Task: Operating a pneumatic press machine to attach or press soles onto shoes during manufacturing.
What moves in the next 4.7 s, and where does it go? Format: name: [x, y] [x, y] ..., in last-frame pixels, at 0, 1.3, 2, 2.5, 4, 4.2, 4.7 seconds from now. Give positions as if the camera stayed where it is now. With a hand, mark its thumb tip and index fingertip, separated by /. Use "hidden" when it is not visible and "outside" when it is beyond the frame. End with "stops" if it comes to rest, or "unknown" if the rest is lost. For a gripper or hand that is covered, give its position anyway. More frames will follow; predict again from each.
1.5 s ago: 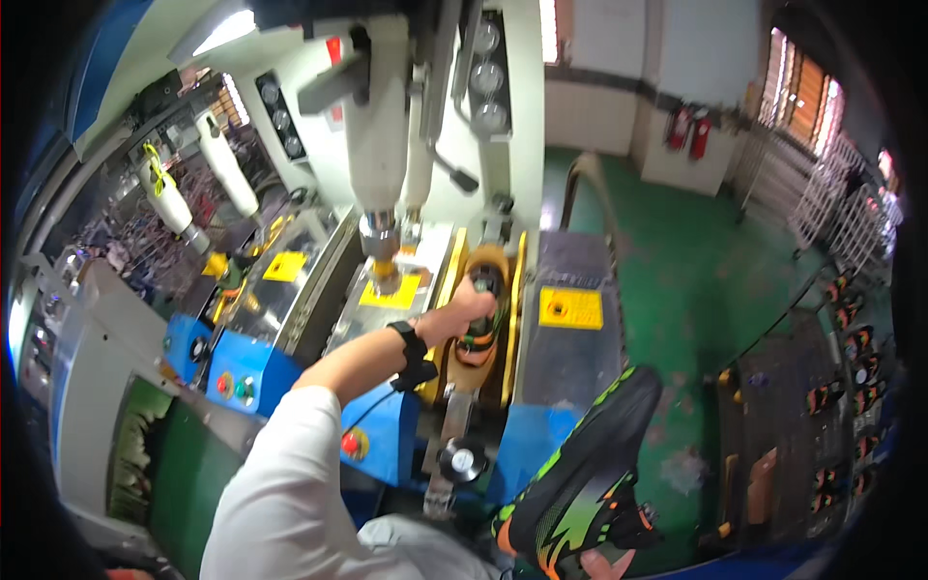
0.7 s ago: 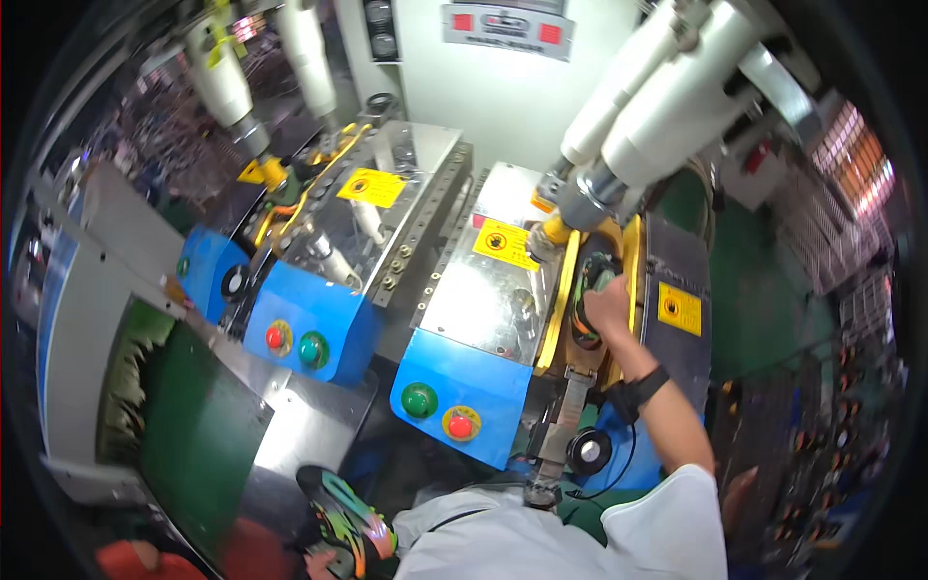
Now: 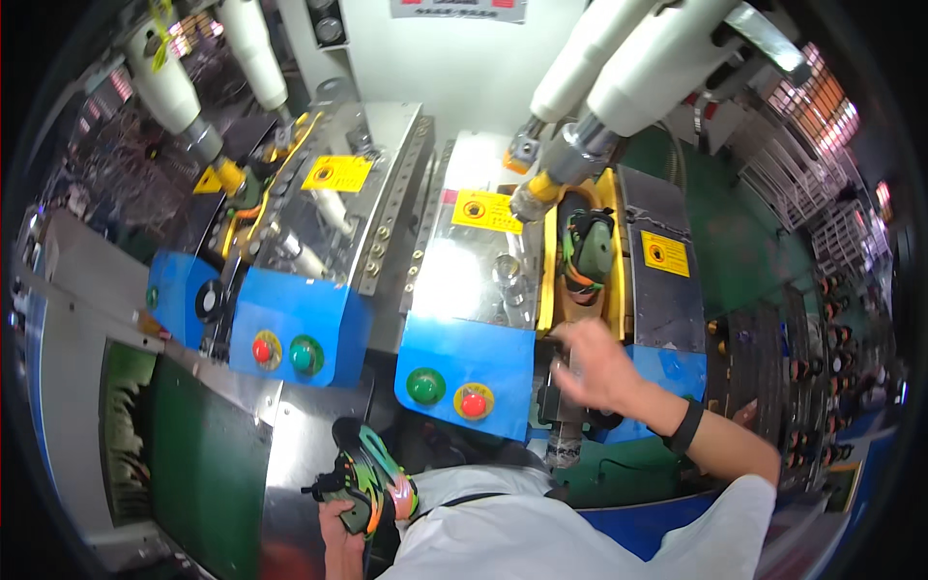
black, green and orange sneaker: [370, 476] [302, 511] [283, 507] hidden [275, 536] outside outside
black, green and orange sneaker: [248, 196] [248, 196] [248, 196] [224, 208] [249, 546] [269, 577] outside
left hand: [347, 505]/[340, 480] [309, 530]/[292, 517] [243, 290]/[208, 262] [251, 205]/[257, 189] [266, 565]/[257, 539] outside/[249, 548] outside
right hand: [566, 362]/[568, 330] [385, 511]/[374, 489] [404, 463]/[400, 448] [393, 442]/[399, 428] [307, 549]/[304, 516] outside outside

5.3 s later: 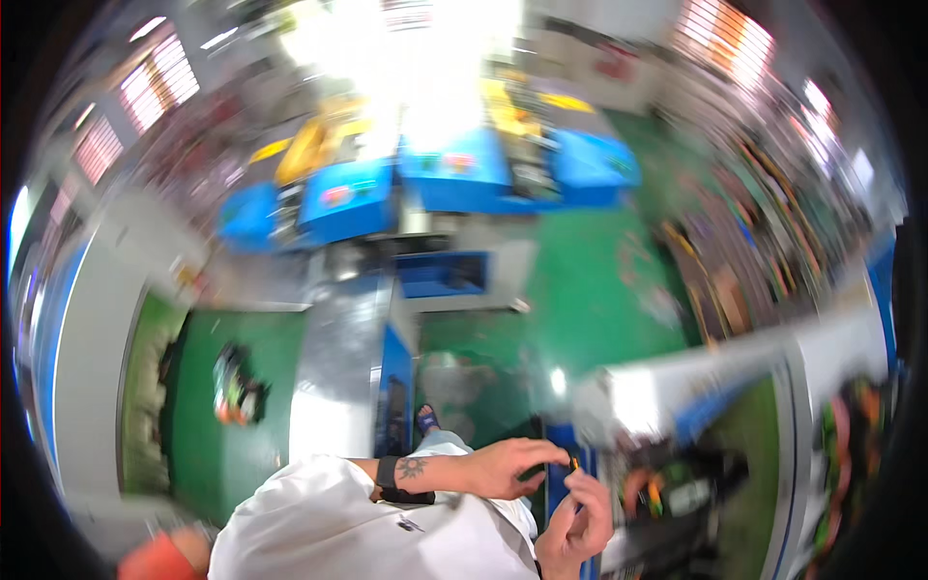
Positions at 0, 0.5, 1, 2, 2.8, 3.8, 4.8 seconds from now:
black, green and orange sneaker: [236, 386] [236, 386] [248, 402] [341, 244] [335, 138] [317, 131] [317, 131]
left hand: [538, 476]/[564, 456] [324, 507]/[315, 505] [333, 510]/[326, 508] [319, 295]/[338, 274] [378, 312]/[368, 305] [366, 316]/[361, 311] [355, 455]/[352, 453]
right hand: [574, 497]/[578, 485] [297, 377]/[312, 357] [271, 395]/[290, 403] [390, 272]/[376, 237] [348, 123]/[348, 127] [325, 161]/[331, 143] [399, 326]/[391, 321]

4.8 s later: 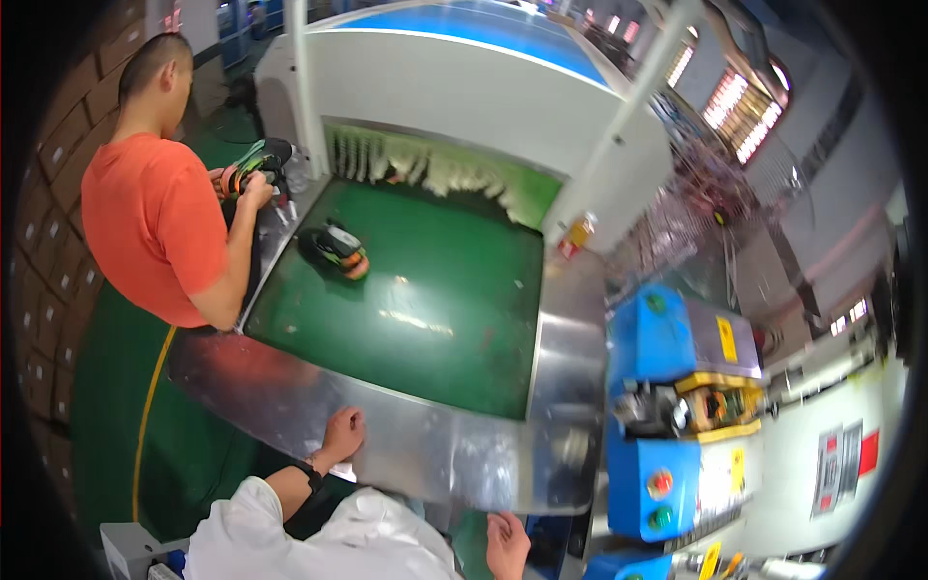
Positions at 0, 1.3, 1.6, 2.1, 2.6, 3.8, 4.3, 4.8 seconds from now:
black, green and orange sneaker: outside outside outside outside outside outside outside [499, 569]
black, green and orange sneaker: [335, 249] [483, 400] [575, 566] outside outside hidden outside outside
left hand: [356, 417]/[358, 414] [436, 383]/[458, 343] [569, 558]/[580, 542] outside outside outside outside [464, 578]/[467, 556]
right hand: [486, 518]/[495, 505] [484, 453]/[520, 424] outside/[584, 574] outside unknown

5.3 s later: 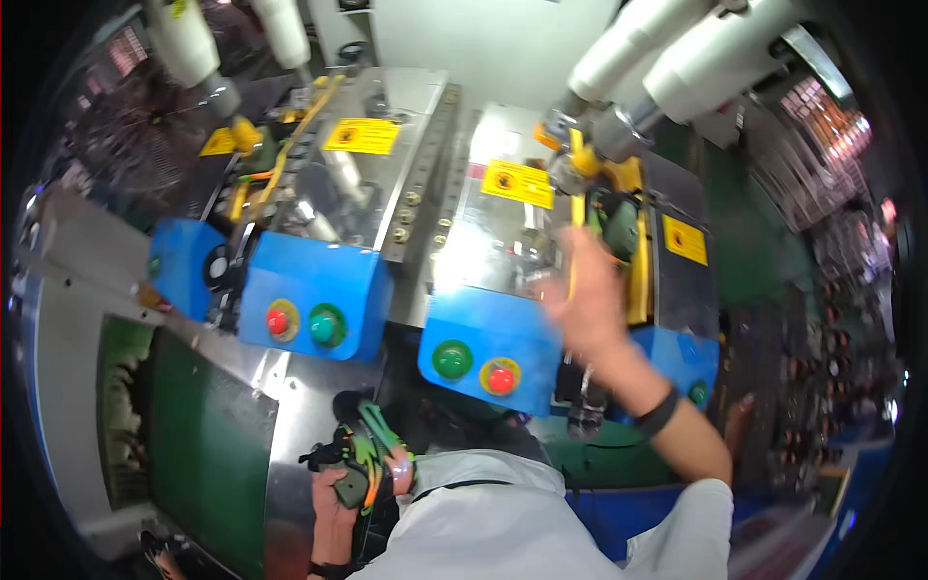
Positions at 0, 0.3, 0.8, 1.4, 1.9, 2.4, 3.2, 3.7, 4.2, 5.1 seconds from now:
black, green and orange sneaker: [365, 452] [359, 454] [312, 485] [349, 451] [349, 451] [349, 451] [349, 451] [349, 451] [349, 451] [303, 419]
black, green and orange sneaker: hidden hidden [176, 432] [176, 432] [180, 438] [223, 513] [205, 517] [223, 520] [234, 492] [349, 461]
left hand: [341, 473]/[340, 449] [331, 477]/[331, 451] [322, 503]/[293, 494] [275, 504]/[264, 497] [278, 529]/[273, 526] [216, 510]/[231, 492] [203, 531]/[203, 496] [224, 535]/[226, 505] [241, 526]/[244, 495] [331, 435]/[324, 417]
right hand: [543, 279]/[561, 237] [395, 352]/[399, 309] [391, 512]/[378, 491] [216, 460]/[210, 444] [187, 441]/[175, 427] [213, 520]/[199, 506] [229, 526]/[202, 495] [236, 523]/[230, 503] [249, 502]/[242, 466] [402, 511]/[409, 471]

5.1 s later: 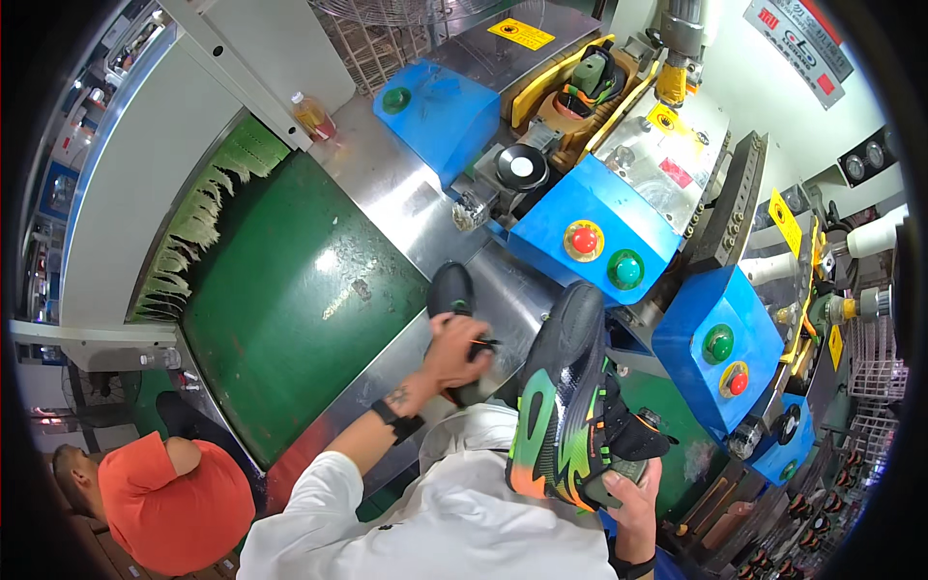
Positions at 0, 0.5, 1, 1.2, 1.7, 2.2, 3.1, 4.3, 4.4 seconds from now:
black, green and orange sneaker: [455, 322] [418, 318] [418, 318] [418, 318] [418, 318] [418, 318] [418, 318] [433, 392] [437, 409]
black, green and orange sneaker: [587, 83] [587, 83] [587, 83] [582, 84] [499, 52] [311, 283] [336, 265] [352, 385] [350, 384]
black, green and orange sneaker: [577, 406] [543, 395] [612, 321] [612, 265] [591, 164] [594, 100] [578, 78] stops
left hand: [486, 354]/[487, 332] [450, 384]/[426, 317] [558, 138]/[515, 82] [578, 89]/[557, 59] [444, 81]/[451, 58] [306, 336]/[293, 323] [320, 319]/[319, 319] [355, 416]/[351, 379] [348, 420]/[346, 378]
right hand: [611, 475]/[622, 436] [584, 454]/[595, 398] [626, 401]/[636, 359] [626, 372]/[636, 332] [640, 250]/[649, 224] [598, 94]/[608, 98] [578, 307]/[613, 258] [467, 414]/[487, 386] [468, 437]/[489, 407]

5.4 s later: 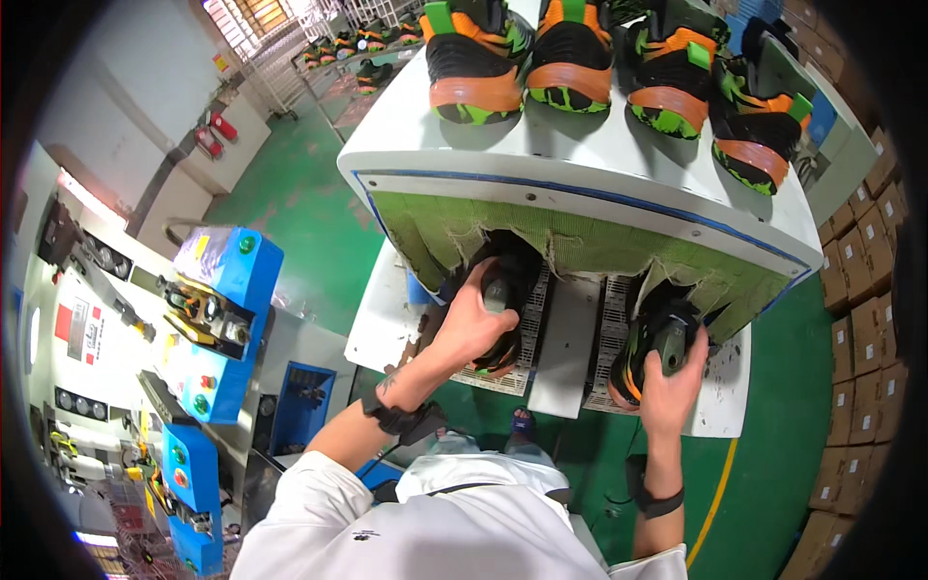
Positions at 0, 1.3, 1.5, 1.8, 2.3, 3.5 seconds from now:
black, green and orange sneaker: [210, 312] [210, 312] [210, 312] [210, 312] [210, 312] [158, 282]
black, green and orange sneaker: hidden outside outside [301, 547] [242, 445] [227, 237]
left hand: [505, 321]/[492, 269] [461, 575]/[459, 576] [474, 571]/[473, 572] [414, 578]/outside [231, 462]/[235, 453] [189, 324]/[183, 325]
right hand: [659, 358]/[700, 327] outside outside [290, 537]/[291, 530] [236, 412]/[233, 415] [241, 215]/[243, 212]

